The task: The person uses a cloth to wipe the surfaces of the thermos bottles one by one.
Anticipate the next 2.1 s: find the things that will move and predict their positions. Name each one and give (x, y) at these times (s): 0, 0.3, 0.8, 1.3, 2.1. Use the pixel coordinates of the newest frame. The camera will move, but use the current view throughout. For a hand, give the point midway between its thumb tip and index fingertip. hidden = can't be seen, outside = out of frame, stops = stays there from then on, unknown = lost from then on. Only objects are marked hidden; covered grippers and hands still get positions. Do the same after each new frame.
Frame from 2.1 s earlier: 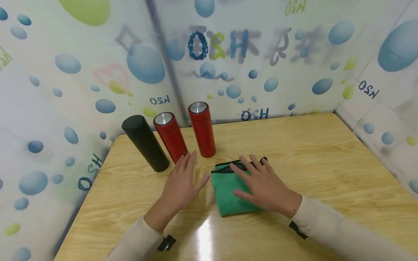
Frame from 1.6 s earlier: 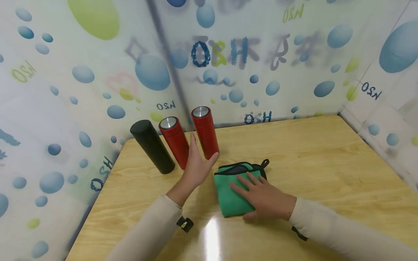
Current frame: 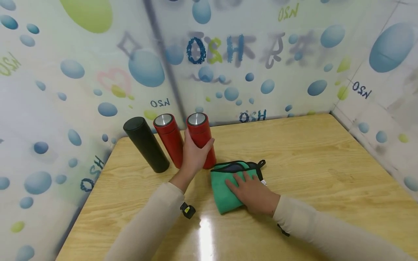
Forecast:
red thermos bottle: (202, 142) (201, 147) (201, 161) (220, 176) (224, 183)
green cloth with black trim: (236, 186) (236, 184) (246, 175) (240, 158) (228, 160)
left hand: (201, 131) (200, 137) (199, 146) (215, 156) (220, 164)
right hand: (231, 190) (232, 189) (240, 171) (239, 155) (223, 166)

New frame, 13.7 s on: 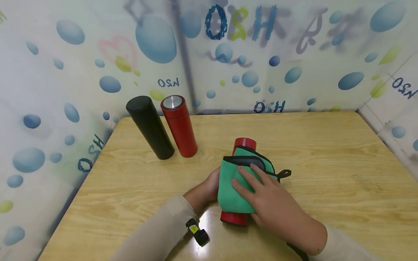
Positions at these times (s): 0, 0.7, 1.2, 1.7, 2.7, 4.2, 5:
green cloth with black trim: (244, 181) (243, 181) (244, 175) (247, 170) (245, 180) (245, 174) (244, 174)
right hand: (238, 194) (237, 193) (240, 185) (242, 182) (237, 192) (241, 185) (240, 186)

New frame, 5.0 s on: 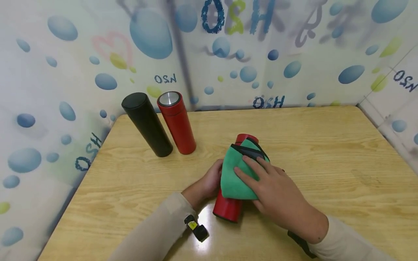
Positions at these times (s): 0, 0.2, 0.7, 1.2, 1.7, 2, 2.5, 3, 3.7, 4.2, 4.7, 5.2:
green cloth with black trim: (243, 171) (243, 172) (244, 174) (243, 177) (244, 178) (246, 174) (245, 171) (244, 171) (246, 172) (246, 178) (246, 183) (245, 182)
right hand: (238, 184) (239, 184) (239, 185) (238, 189) (238, 189) (240, 186) (241, 183) (242, 182) (241, 182) (238, 188) (238, 196) (238, 192)

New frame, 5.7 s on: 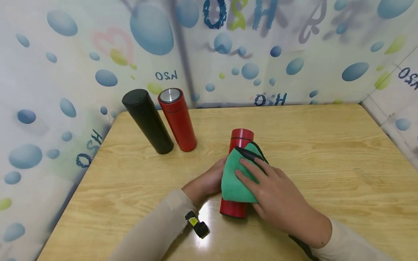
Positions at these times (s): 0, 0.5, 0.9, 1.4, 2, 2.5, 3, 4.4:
green cloth with black trim: (243, 175) (244, 171) (248, 165) (251, 160) (248, 170) (243, 191) (242, 202) (240, 185)
left hand: (238, 160) (238, 154) (236, 157) (239, 156) (234, 153) stops
right hand: (240, 186) (243, 181) (246, 175) (250, 168) (242, 180) (237, 202) (229, 237) (240, 198)

